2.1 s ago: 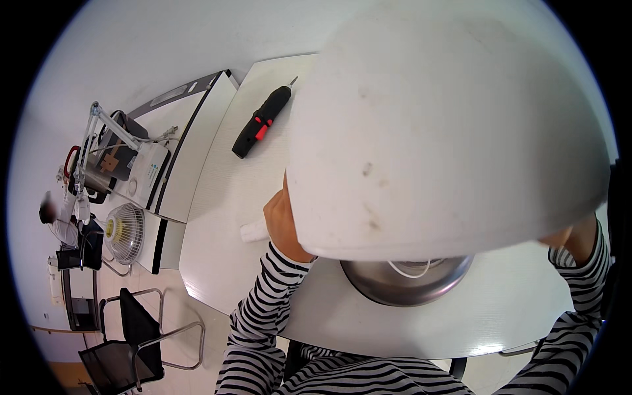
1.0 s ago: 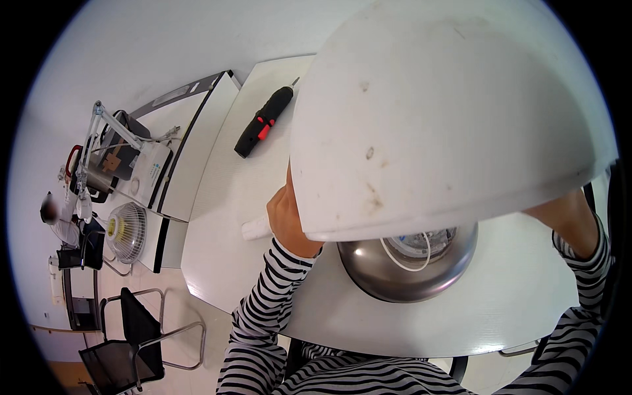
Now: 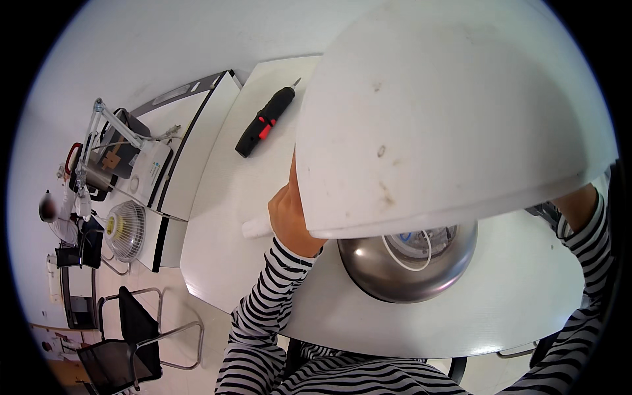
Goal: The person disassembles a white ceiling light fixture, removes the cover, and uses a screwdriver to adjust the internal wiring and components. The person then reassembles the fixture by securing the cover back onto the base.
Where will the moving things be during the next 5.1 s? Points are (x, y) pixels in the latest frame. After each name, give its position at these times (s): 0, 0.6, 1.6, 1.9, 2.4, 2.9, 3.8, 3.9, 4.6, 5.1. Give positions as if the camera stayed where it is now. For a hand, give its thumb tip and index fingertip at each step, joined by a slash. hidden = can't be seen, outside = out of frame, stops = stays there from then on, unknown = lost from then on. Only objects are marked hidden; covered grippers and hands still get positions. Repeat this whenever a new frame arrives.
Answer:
white plastic dome cover: (449, 114) (441, 134) (435, 124) (417, 121) (391, 97) (372, 95) (369, 89) (371, 103) (370, 103) (374, 91)
orange and black screwdriver: hidden hidden hidden (540, 195) (457, 187) (425, 167) (417, 181) (420, 188) (420, 191) (430, 192)
left hand: (341, 202)/(319, 170) (335, 193)/(298, 146) (329, 198)/(315, 175) (331, 209)/(299, 165) (324, 208)/(291, 179) (307, 193)/(287, 177) (308, 191)/(289, 178) (311, 196)/(292, 183) stops
right hand: (478, 184)/(468, 169) (507, 232)/(501, 198) (515, 223)/(513, 183) (514, 208)/(516, 153) (477, 211)/(484, 159) (441, 194)/(442, 144) (431, 209)/(430, 165) (433, 210)/(433, 168) (435, 211)/(437, 165) (446, 222)/(441, 171)

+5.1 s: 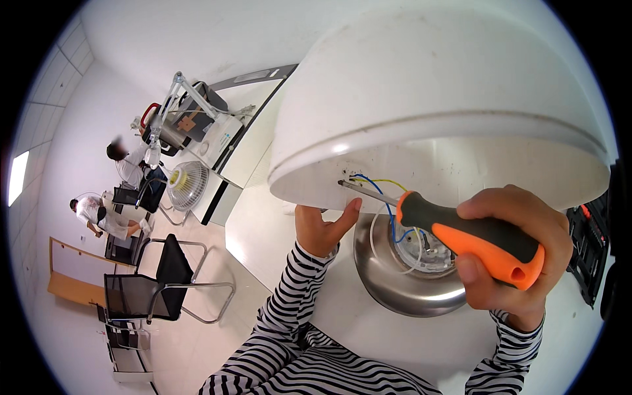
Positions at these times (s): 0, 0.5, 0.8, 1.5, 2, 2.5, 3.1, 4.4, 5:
orange and black screwdriver: (452, 231) (452, 240) (451, 247) (451, 235) (456, 208) (455, 200) (455, 200) (455, 174) (456, 183)
right hand: (458, 268)/(472, 211) (456, 269)/(468, 220) (456, 272)/(470, 227) (457, 271)/(474, 215) (474, 235)/(482, 186) (480, 217)/(486, 179) (478, 218)/(486, 178) (511, 164)/(502, 141) (514, 172)/(500, 154)

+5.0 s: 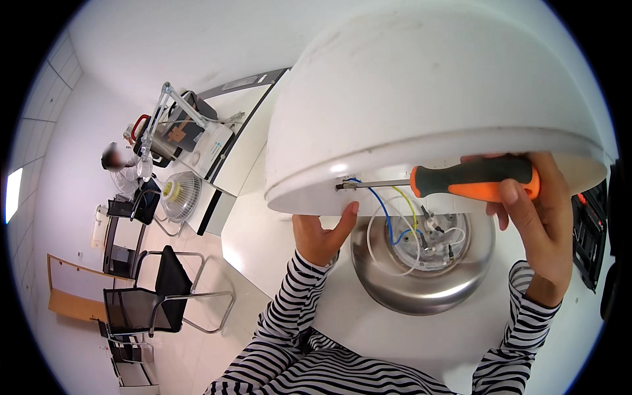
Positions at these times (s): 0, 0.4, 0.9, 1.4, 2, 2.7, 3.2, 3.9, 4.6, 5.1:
white plastic dome cover: (434, 109) (442, 118) (475, 146) (474, 160) (472, 154) (474, 145) (487, 152) (479, 157) (486, 131) (487, 127)
orange and black screwdriver: (449, 180) (464, 192) (524, 255) hidden hidden hidden hidden hidden hidden hidden
left hand: (355, 204)/(333, 182) (360, 212)/(340, 182) (362, 217)/(356, 193) (355, 221)/(351, 198) (353, 218)/(352, 203) (360, 215)/(354, 191) (366, 217)/(348, 177) (358, 212)/(346, 181) (367, 215)/(348, 179) (366, 213)/(346, 183)
right hand: (507, 165)/(492, 148) (525, 192)/(519, 153) (536, 251)/(539, 192) (536, 259)/(532, 229) (544, 250)/(532, 234) (499, 217)/(487, 194) (502, 252)/(488, 244) (489, 248)/(488, 234) (478, 228)/(466, 184) (452, 196)/(439, 179)

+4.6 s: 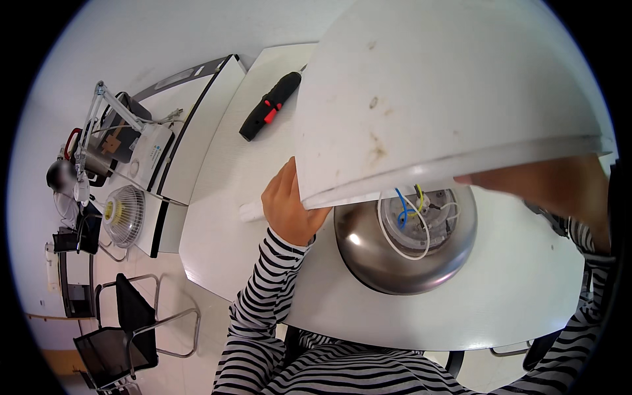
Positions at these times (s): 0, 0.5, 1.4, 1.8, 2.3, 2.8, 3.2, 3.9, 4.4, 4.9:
white plastic dome cover: (444, 99) (446, 95) (451, 128) (437, 86) (404, 100) (413, 91) (413, 89) (424, 83) (418, 82) (416, 82)
orange and black screwdriver: hidden hidden hidden (426, 192) (437, 155) (471, 158) (455, 156) (448, 151) (444, 145) (447, 154)
left hand: (333, 192)/(310, 158) (333, 191)/(309, 162) (328, 189)/(309, 164) (323, 188)/(303, 159) (328, 188)/(311, 141) (329, 186)/(307, 143) (321, 191)/(304, 164) (322, 186)/(302, 160) stops
right hand: (465, 178)/(452, 140) (447, 150)/(434, 135) (429, 175)/(430, 164) (423, 178)/(433, 187) (459, 163)/(443, 136) (487, 171)/(512, 127) (498, 139)/(505, 93) (525, 143)/(505, 97) (512, 118)/(496, 119) (516, 147)/(512, 106)

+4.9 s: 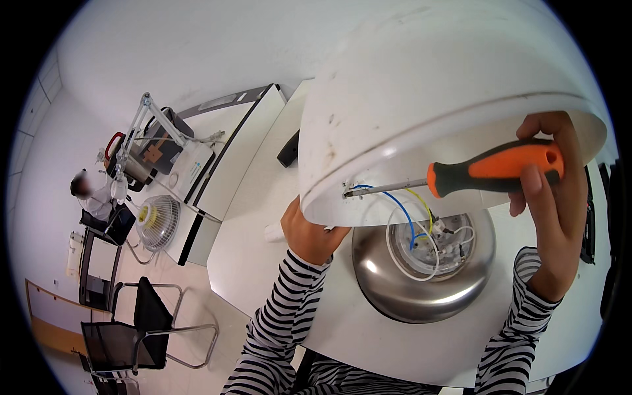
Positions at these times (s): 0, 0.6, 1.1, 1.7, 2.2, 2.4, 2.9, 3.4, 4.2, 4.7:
white plastic dome cover: (444, 111) (444, 116) (430, 119) (428, 117) (431, 117) (432, 119) (438, 118) (438, 121) (430, 119) (433, 119)
orange and black screwdriver: (466, 175) (482, 188) (496, 175) (481, 173) (474, 185) (475, 189) (487, 188) (476, 174) (465, 163) (460, 162)
right hand: (530, 159)/(528, 122) (528, 229)/(538, 162) (546, 201)/(547, 141) (523, 185)/(521, 136) (506, 212)/(520, 154) (508, 220)/(523, 163) (526, 216)/(542, 160) (514, 188)/(526, 142) (506, 151)/(509, 121) (484, 174)/(506, 122)

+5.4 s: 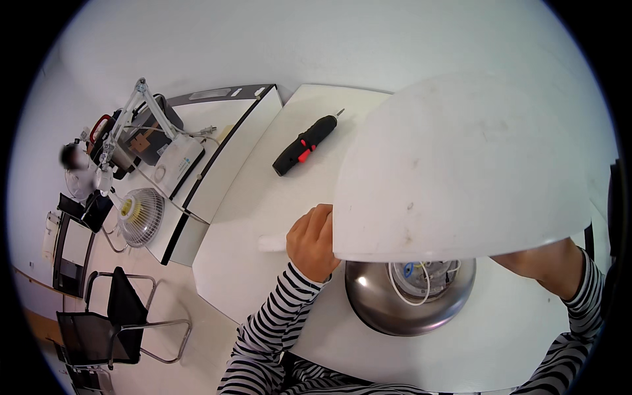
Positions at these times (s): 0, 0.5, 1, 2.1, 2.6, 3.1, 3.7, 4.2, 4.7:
white plastic dome cover: (456, 173) (461, 173) (460, 160) (460, 166) (460, 165) (459, 168) (461, 175) (461, 167) (461, 165)
right hand: (480, 228)/(466, 209) (475, 219)/(460, 198) (463, 246)/(460, 224) (460, 239)/(455, 220) (467, 227)/(465, 206) (454, 230)/(456, 196) (470, 245)/(454, 227) (451, 229)/(453, 219) (469, 231)/(466, 209)

